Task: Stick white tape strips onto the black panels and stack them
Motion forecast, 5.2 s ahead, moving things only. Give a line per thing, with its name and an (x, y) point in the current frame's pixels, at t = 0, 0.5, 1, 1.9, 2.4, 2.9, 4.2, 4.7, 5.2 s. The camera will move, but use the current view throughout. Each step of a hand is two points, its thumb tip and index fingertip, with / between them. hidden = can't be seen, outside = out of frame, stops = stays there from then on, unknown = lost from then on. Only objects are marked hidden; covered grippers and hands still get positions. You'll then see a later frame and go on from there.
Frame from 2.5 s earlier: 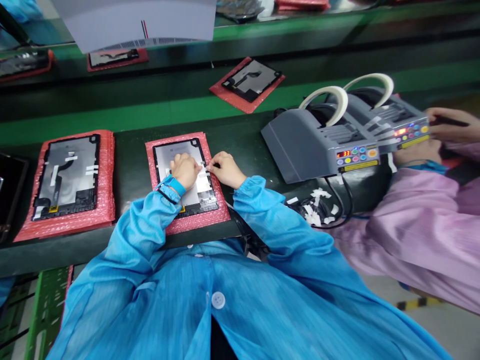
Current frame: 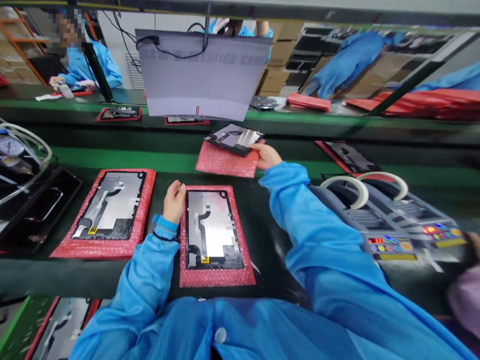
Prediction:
black panel on red bubble wrap: (234, 140) (225, 222) (214, 223) stops
white tape strip: hidden (393, 286) (393, 286) (380, 275) (211, 207) (210, 207) hidden hidden (218, 209)
white tape strip: hidden hidden hidden hidden hidden hidden (435, 283) (433, 275) (289, 233)
white tape strip: hidden hidden hidden hidden hidden hidden hidden (391, 269) (275, 247)
left hand: (183, 183)/(181, 181) (192, 190)/(198, 194) (186, 204)/(183, 204) (206, 215)/(209, 213) (205, 216)/(210, 212) (204, 215)/(211, 207) (220, 211)/(222, 207) (241, 224)/(241, 216) (275, 244)/(265, 243)
right hand: (242, 148)/(237, 147) (249, 241)/(243, 221) (231, 238)/(228, 224) (382, 275)/(378, 282) (215, 203)/(213, 208) (214, 204)/(213, 207) (434, 291)/(422, 290) (388, 266)/(427, 282) (277, 250)/(292, 239)

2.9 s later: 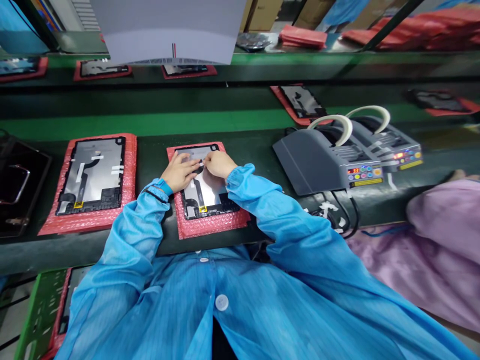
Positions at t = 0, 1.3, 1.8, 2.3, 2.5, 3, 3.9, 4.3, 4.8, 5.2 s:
white tape strip: hidden (471, 205) (457, 195) (279, 172) (266, 160) (243, 158) (235, 163) (228, 169) (224, 171) (222, 171)
white tape strip: hidden hidden (366, 190) (267, 187) (247, 177) (231, 174) (227, 178) stops
left hand: (196, 174)/(202, 166) (211, 165)/(213, 162) (233, 175)/(233, 168) (267, 185)/(257, 187) (238, 177)/(233, 181) (225, 172)/(222, 177) (222, 178)/(216, 176) (222, 164)/(220, 168) (221, 167)/(218, 174) (221, 170)/(216, 176)
right hand: (204, 162)/(204, 166) (398, 200)/(387, 202) (363, 189)/(393, 195) (269, 190)/(283, 178) (253, 178)/(266, 167) (233, 173)/(246, 162) (226, 179)/(238, 165) (231, 175)/(235, 170) (227, 169)/(230, 171) (225, 171)/(228, 174)

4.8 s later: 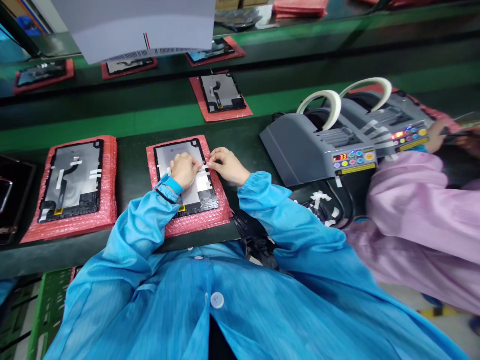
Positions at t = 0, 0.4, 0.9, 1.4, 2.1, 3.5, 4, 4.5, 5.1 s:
black panel on red bubble wrap: (186, 179) (186, 179) (186, 179) (186, 179) (186, 179) (76, 180) (68, 174) stops
black panel on red bubble wrap: (222, 92) (222, 92) (222, 92) (222, 92) (222, 92) hidden (146, 100) (180, 179) (185, 185)
white tape strip: (205, 167) (204, 167) (204, 167) (204, 169) (87, 167) stops
white tape strip: hidden hidden hidden hidden hidden hidden hidden (326, 191) (351, 192)
left hand: (200, 164)/(198, 171) (200, 167)/(197, 173) (200, 168)/(197, 173) (202, 169)/(198, 171) (158, 183)/(154, 190) (45, 181)/(47, 187) (109, 186)/(112, 171) (153, 168)/(157, 175) (154, 181)/(151, 173)
right hand: (206, 165)/(209, 167) (206, 167)/(209, 170) (206, 166)/(208, 169) (213, 180)/(201, 174) (197, 176)/(205, 178) unknown

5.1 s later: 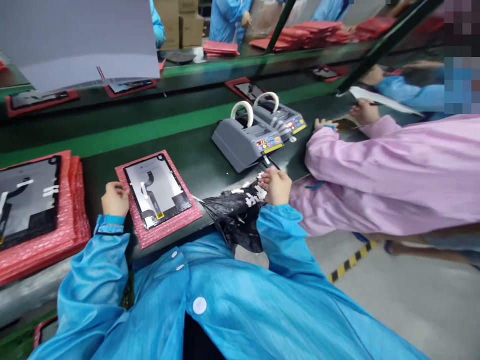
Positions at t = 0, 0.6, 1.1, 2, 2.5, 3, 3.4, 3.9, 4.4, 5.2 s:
white tape strip: (266, 162) (195, 164) (145, 176) hidden hidden hidden (151, 177) stops
white tape strip: hidden hidden hidden (259, 161) (269, 157) (285, 150) (288, 149) (196, 154) (183, 161) (180, 167)
white tape strip: hidden hidden hidden hidden hidden (269, 157) (267, 160) (185, 177) (177, 179) (176, 183)
left hand: (126, 192)/(122, 186) (149, 185)/(153, 182) (150, 188)/(155, 183) (162, 191)/(158, 176) (165, 184)/(162, 172) (179, 178)/(178, 174) (192, 177)/(190, 174) (182, 176)/(178, 183) (172, 179)/(171, 184) (172, 182)/(171, 187)
right hand: (264, 164)/(262, 172) (207, 166)/(210, 170) (155, 174)/(156, 178) (210, 178)/(208, 177) (270, 155)/(270, 164) (275, 152)/(281, 158) (264, 159)/(281, 158) (188, 174)/(198, 162) (177, 177)/(187, 165) (180, 181)/(181, 170)

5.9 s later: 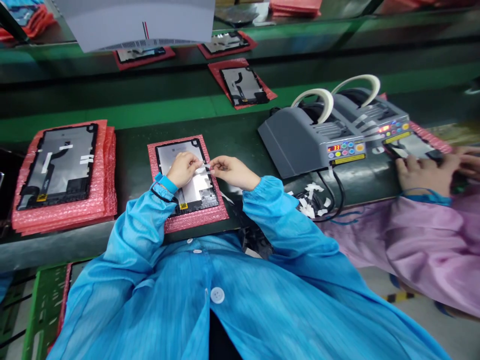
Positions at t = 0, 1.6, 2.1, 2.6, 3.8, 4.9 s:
black panel on red bubble wrap: (244, 86) (244, 86) (202, 86) (180, 148) (186, 184) (184, 182)
left hand: (200, 163)/(198, 168) (186, 163)/(186, 162) (143, 144)/(146, 146) unknown
right hand: (210, 172)/(209, 169) (220, 150)/(213, 151) (215, 101)/(223, 93) (201, 162)/(206, 152) (200, 172)/(206, 177) (202, 175)/(204, 171)

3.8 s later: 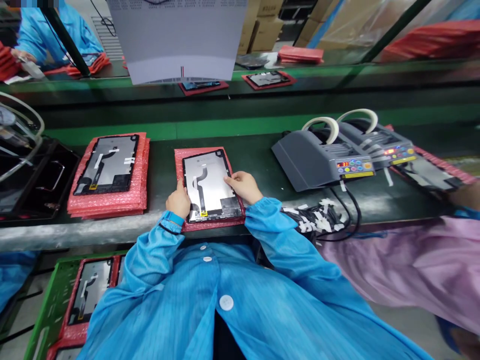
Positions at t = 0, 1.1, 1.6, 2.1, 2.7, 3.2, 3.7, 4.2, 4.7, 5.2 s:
white tape strip: (343, 186) (343, 186) (355, 183) (260, 179) (203, 169) hidden hidden hidden hidden (209, 169)
white tape strip: hidden hidden hidden hidden hidden (337, 180) (357, 182) (394, 179) (408, 181) (262, 161)
white tape strip: hidden hidden hidden hidden hidden hidden hidden (354, 182) (358, 182) (239, 181)
left hand: (184, 189)/(179, 179) (181, 191)/(178, 177) (186, 179)/(184, 175) (199, 180)/(204, 177) (199, 181)/(204, 175) (204, 183)/(205, 172) (209, 183)/(208, 172) (222, 173)/(219, 164) (233, 181)/(232, 174) (241, 180)/(232, 184)
right hand: (222, 178)/(227, 183) (224, 181)/(225, 179) (351, 183)/(343, 191) (268, 179)/(266, 186) (205, 169)/(205, 172) (246, 170)/(243, 173) (360, 180)/(350, 190) (374, 180)/(371, 188) (350, 181)/(380, 189) (242, 182)/(252, 169)

